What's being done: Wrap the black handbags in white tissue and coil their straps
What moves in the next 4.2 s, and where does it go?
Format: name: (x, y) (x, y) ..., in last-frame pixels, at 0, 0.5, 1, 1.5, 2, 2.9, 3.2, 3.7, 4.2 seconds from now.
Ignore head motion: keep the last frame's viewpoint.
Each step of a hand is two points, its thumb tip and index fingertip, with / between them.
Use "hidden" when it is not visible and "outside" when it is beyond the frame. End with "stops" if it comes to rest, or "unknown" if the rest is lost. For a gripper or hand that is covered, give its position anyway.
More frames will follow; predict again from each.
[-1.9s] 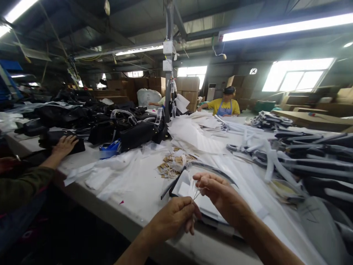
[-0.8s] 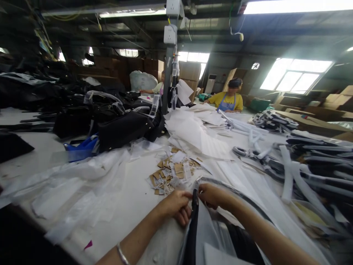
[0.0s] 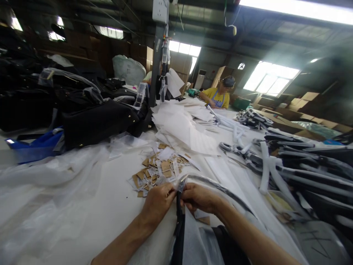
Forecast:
black handbag wrapped in tissue: (212, 247) (212, 255) stops
brown hang tag: hidden hidden (170, 215) (165, 216) (170, 207) (167, 216) (163, 206) stops
pile of brown hang tags: (159, 170) (159, 170) (159, 170) (159, 170) (159, 170) (159, 170) (167, 168) (173, 164) (199, 160)
left hand: (176, 191)/(176, 196) (175, 189)/(173, 196) (173, 185)/(171, 188) (170, 183)/(168, 185) (176, 191)/(174, 194) (173, 206)/(175, 207) (156, 199)/(153, 168) (167, 178)/(164, 152) (193, 164)/(191, 148)
right hand: (181, 200)/(180, 202) (188, 206)/(186, 199) (180, 212)/(172, 198) (172, 221)/(166, 208) (171, 193)/(179, 195) (175, 201)/(175, 196) (187, 178)/(190, 174) (181, 161)/(183, 154) (205, 153)/(204, 151)

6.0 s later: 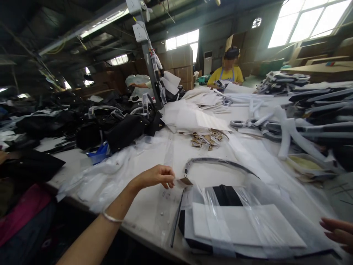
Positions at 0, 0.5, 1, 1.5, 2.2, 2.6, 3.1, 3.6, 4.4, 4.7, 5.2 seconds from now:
black handbag wrapped in tissue: (234, 217) (234, 217) (234, 217) (234, 217) (212, 214) (211, 203) (211, 176) (211, 198) (211, 205) (207, 205) (209, 202)
coiled wrapped strap: hidden hidden hidden hidden hidden (274, 124) (266, 124) (245, 139) (196, 173) (186, 167) (196, 164)
left hand: (176, 181)/(177, 180) outside (165, 201)/(168, 191) (153, 226)/(160, 217) (188, 227)/(196, 207) unknown

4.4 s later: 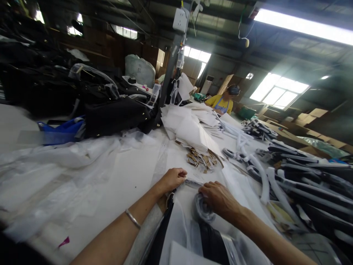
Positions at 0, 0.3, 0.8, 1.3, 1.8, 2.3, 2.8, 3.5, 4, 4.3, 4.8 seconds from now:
black handbag wrapped in tissue: (201, 247) (198, 246) (202, 243) (201, 241) (203, 252) (204, 256) (205, 253) (221, 240) stops
coiled wrapped strap: (205, 207) (190, 193) (203, 192) (204, 194) (201, 191) (201, 192) (202, 189) (215, 180) stops
white tissue strip: hidden hidden hidden hidden outside outside (316, 230) (240, 202) hidden hidden hidden
left hand: (184, 180)/(187, 175) (186, 180)/(188, 176) (188, 181)/(193, 181) (196, 183)/(195, 183) (194, 183)/(194, 182) (195, 183)/(195, 183) (196, 182)/(196, 181) (245, 207)/(252, 203) (249, 212)/(248, 207) (252, 209)/(246, 204) (253, 204)/(247, 203)
right hand: (204, 199)/(200, 199) (193, 188)/(191, 187) (200, 188)/(199, 183) (206, 188)/(204, 181) outside/(278, 250) outside (313, 222)/(307, 224) (231, 202)/(225, 201) (237, 208)/(232, 206) (237, 209)/(234, 209) (230, 211)/(231, 216)

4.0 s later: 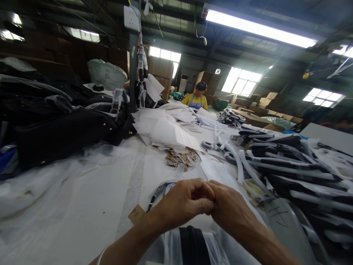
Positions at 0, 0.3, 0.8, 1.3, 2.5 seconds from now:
coiled wrapped strap: (168, 190) (168, 190) (168, 190) hidden (173, 196)
white tissue strip: hidden hidden hidden (208, 204) (182, 192)
left hand: (215, 208)/(214, 203) (217, 203)/(213, 199) (216, 199)/(214, 198) (210, 191)/(207, 184) (172, 188)/(174, 185)
right hand: (211, 203)/(206, 202) (211, 204)/(208, 205) (203, 209)/(204, 215) (198, 207)/(201, 209) (186, 201)/(184, 204)

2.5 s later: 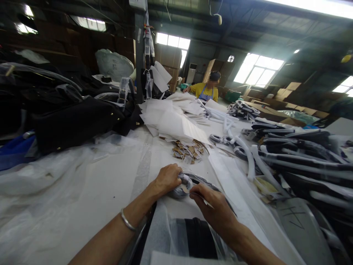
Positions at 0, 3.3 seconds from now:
black handbag wrapped in tissue: (193, 243) (221, 240)
coiled wrapped strap: (180, 187) (188, 192)
left hand: (178, 179)/(181, 177) (189, 171)/(186, 175)
right hand: (193, 193)/(191, 196) (186, 179)/(186, 177)

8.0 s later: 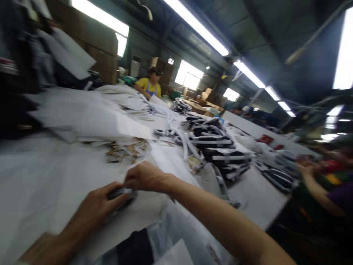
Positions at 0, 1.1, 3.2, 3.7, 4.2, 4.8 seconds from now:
black handbag wrapped in tissue: (152, 247) outside hidden outside stops
coiled wrapped strap: (121, 199) (108, 216) hidden (109, 210) (119, 200) (116, 205)
white tissue strip: hidden (110, 202) hidden (114, 202) (121, 194) (122, 194)
right hand: (125, 187)/(124, 188) (119, 201)/(109, 193) (230, 208)/(223, 204) (107, 206)/(120, 183) (114, 202)/(131, 177) (128, 200)/(128, 177)

